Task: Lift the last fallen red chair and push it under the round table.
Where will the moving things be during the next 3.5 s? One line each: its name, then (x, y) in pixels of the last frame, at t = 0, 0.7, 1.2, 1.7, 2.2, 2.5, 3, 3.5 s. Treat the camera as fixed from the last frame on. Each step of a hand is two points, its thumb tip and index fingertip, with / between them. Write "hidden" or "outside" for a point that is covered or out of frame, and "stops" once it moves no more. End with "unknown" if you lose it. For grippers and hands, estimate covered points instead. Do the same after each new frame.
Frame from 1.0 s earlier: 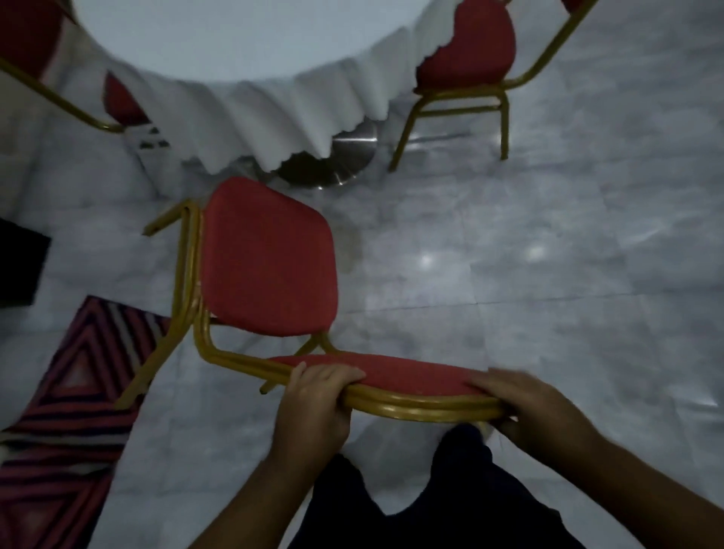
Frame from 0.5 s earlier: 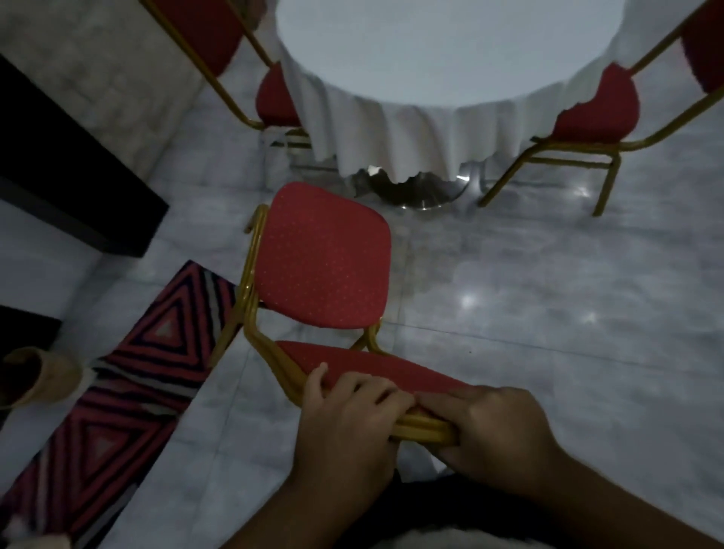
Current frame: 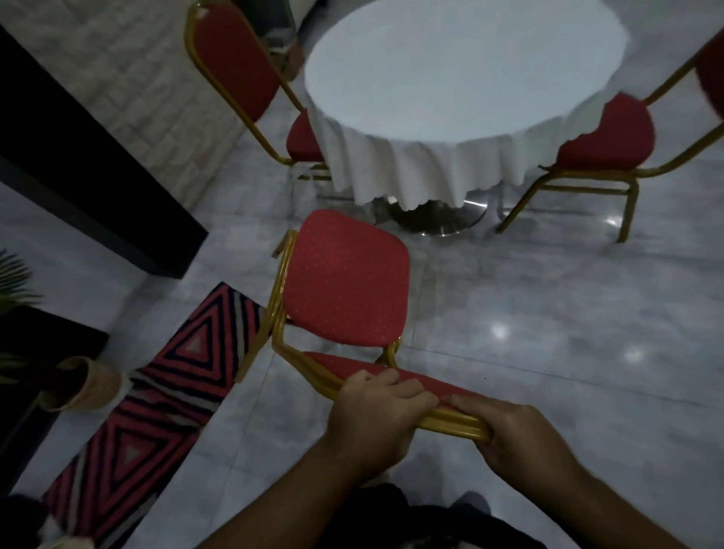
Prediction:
red padded chair with gold frame: (346, 323) (408, 320) (366, 286) (364, 282) (374, 254) (383, 233) (388, 220) (384, 223)
left hand: (421, 420)/(433, 408) (428, 405)/(436, 391) (352, 347)/(352, 336) (356, 371)/(358, 340) (359, 294)/(369, 304) (389, 255)/(381, 268) (387, 234)/(374, 250) (386, 237)/(373, 255)
right hand: (469, 443)/(441, 398) (480, 451)/(461, 405) (391, 352)/(414, 348) (370, 368)/(395, 353) (396, 307)/(404, 312) (415, 259)/(426, 273) (416, 239)/(425, 251) (414, 243)/(423, 254)

